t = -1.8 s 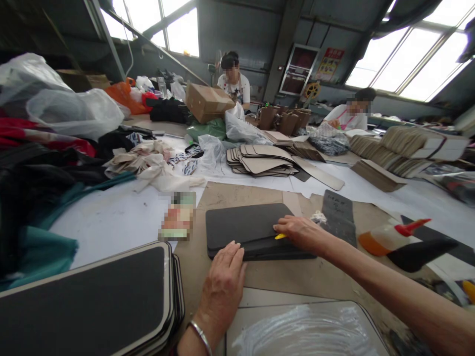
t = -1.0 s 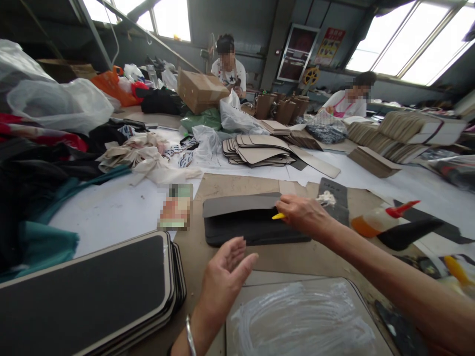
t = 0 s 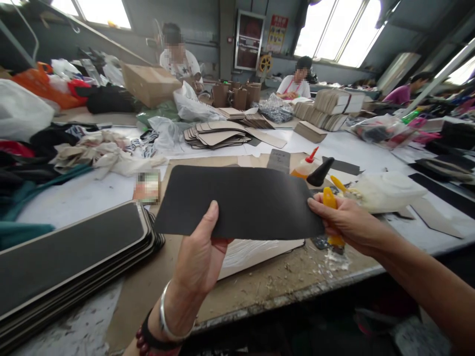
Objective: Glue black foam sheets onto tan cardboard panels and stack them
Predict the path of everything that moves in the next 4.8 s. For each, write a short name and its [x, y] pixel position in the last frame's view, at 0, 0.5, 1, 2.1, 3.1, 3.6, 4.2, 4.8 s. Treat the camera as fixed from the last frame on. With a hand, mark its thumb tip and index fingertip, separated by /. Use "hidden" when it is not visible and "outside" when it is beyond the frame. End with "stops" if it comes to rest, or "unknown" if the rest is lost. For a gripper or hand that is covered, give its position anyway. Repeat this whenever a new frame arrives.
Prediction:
black foam sheet: [239, 203] [256, 249] [254, 240] [251, 241] [234, 252] [235, 252] [243, 242] [245, 244]
tan cardboard panel: [256, 253] [256, 253] [256, 253] [253, 245] [235, 257] [236, 257] [242, 246] [247, 251]
yellow-handled glue brush: [332, 222] [315, 234] [305, 225] [303, 223] [301, 236] [300, 236] [309, 259] [268, 212]
left hand: [215, 203]/[208, 188] [207, 259]/[201, 278] [206, 256]/[201, 272] [201, 256]/[198, 254] [192, 252]/[183, 265] [191, 253]/[182, 266] [198, 224]/[194, 230] [237, 254]/[242, 236]
right hand: [307, 201]/[316, 212] [298, 231]/[305, 238] [289, 224]/[293, 228] [291, 223]/[297, 228] [286, 238]/[294, 243] [286, 238]/[293, 243] [295, 257]/[302, 266] [244, 212]/[254, 214]

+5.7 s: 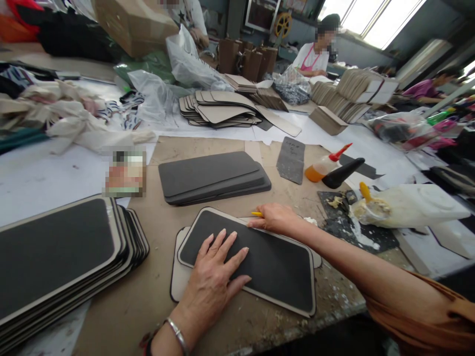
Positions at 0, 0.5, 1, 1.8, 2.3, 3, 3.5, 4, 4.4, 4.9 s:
black foam sheet: [251, 259] [251, 259] [250, 258] [251, 260] [250, 258] [253, 262] [253, 273] [242, 295] [244, 293] [248, 286]
tan cardboard panel: [251, 260] [251, 260] [250, 259] [251, 261] [250, 259] [253, 263] [253, 274] [242, 296] [244, 294] [248, 287]
yellow-handled glue brush: [279, 218] [285, 220] [287, 218] [320, 225] [327, 236] [341, 273] [346, 301] [341, 301] [339, 298] [335, 296]
left hand: [243, 274]/[248, 250] [242, 274]/[248, 250] [242, 274]/[248, 250] [240, 270]/[247, 251] [240, 270]/[246, 251] [212, 254]/[209, 232] [186, 262]/[190, 259] [181, 309]/[173, 313] [184, 304]/[170, 317] [181, 295]/[167, 309]
right hand: [247, 223]/[259, 219] [256, 228]/[265, 223] [260, 231]/[267, 222] [291, 225]/[300, 223] [302, 227]/[306, 229] [330, 268]/[327, 273] [311, 272]/[319, 281] [305, 280]/[317, 284] [304, 278]/[314, 284] [302, 278]/[315, 283]

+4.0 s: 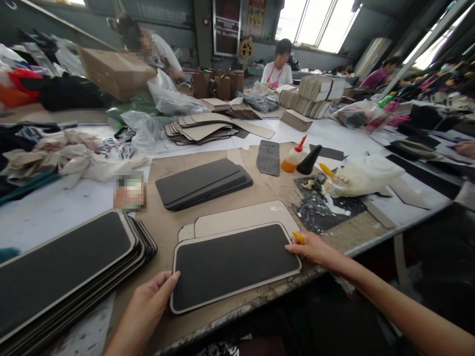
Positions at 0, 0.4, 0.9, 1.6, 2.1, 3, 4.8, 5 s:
black foam sheet: [236, 264] [238, 263] [240, 258] [237, 260] [237, 260] [234, 261] [62, 293] [181, 288]
tan cardboard panel: [236, 265] [238, 264] [240, 259] [237, 261] [237, 261] [235, 262] [63, 294] [181, 289]
yellow-handled glue brush: [315, 255] [314, 254] [312, 253] [310, 251] [310, 249] [311, 253] hidden [272, 231]
left hand: [187, 273]/[183, 286] [189, 271]/[181, 289] [187, 267]/[178, 284] [189, 266]/[182, 285] [190, 258]/[178, 275] [186, 262]/[173, 281] outside outside

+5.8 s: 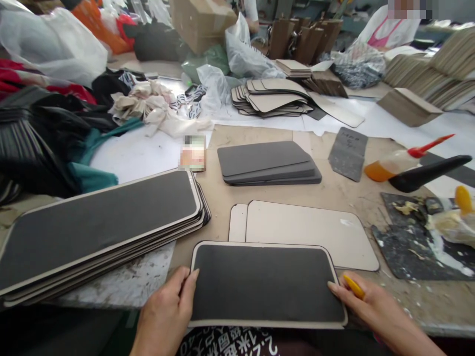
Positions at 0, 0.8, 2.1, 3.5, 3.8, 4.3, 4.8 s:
black foam sheet: [264, 284] [258, 289] [269, 289] [264, 297] [260, 296] [200, 293] [79, 233]
tan cardboard panel: [264, 285] [258, 290] [269, 290] [264, 298] [260, 298] [200, 294] [80, 234]
yellow-handled glue brush: [361, 295] [360, 297] [361, 296] [371, 307] [391, 313] [311, 254] [228, 193]
left hand: [194, 275]/[191, 291] [195, 277]/[189, 287] [194, 274]/[184, 294] [204, 290]/[190, 296] [184, 297]/[177, 303] [36, 326]/[47, 346] outside
right hand: [330, 283]/[349, 298] [333, 285]/[347, 298] [329, 288]/[349, 300] [340, 292]/[353, 305] [350, 294]/[371, 311] unknown

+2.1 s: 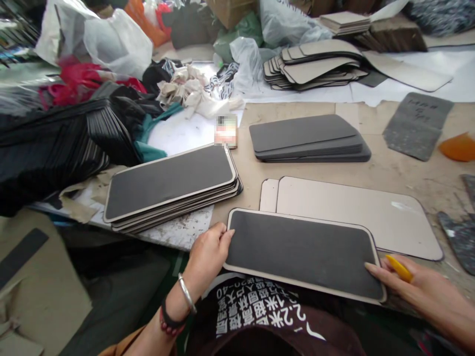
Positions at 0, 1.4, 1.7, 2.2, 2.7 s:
black foam sheet: [298, 253] [293, 257] [291, 253] [244, 228] [156, 180]
tan cardboard panel: [298, 254] [293, 258] [291, 254] [244, 229] [156, 181]
yellow-handled glue brush: [408, 277] [420, 289] [450, 293] [351, 218] [267, 154]
left hand: [230, 230]/[224, 243] [240, 240]/[228, 246] [226, 240]/[219, 247] [141, 231]/[145, 247] [63, 196]/[73, 212]
right hand: [367, 264]/[391, 280] [380, 269]/[396, 284] [394, 268]/[420, 288] unknown

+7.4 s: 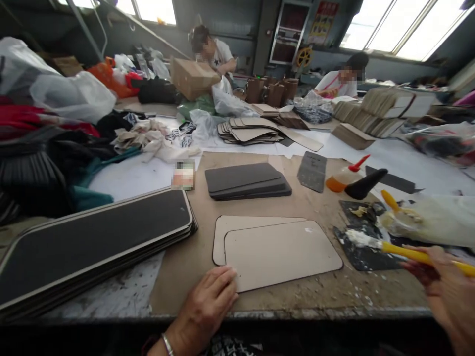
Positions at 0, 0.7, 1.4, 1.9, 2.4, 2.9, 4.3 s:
tan cardboard panel: [281, 254] [269, 254] [269, 256] [271, 252] [269, 255] [272, 258] [273, 254]
yellow-handled glue brush: hidden [311, 240] [292, 234] [320, 259] [269, 292] [365, 270] [275, 292]
left hand: [233, 293]/[241, 287] [230, 292]/[238, 283] [230, 292]/[236, 284] [230, 293]/[237, 284] [227, 299]/[232, 289] stops

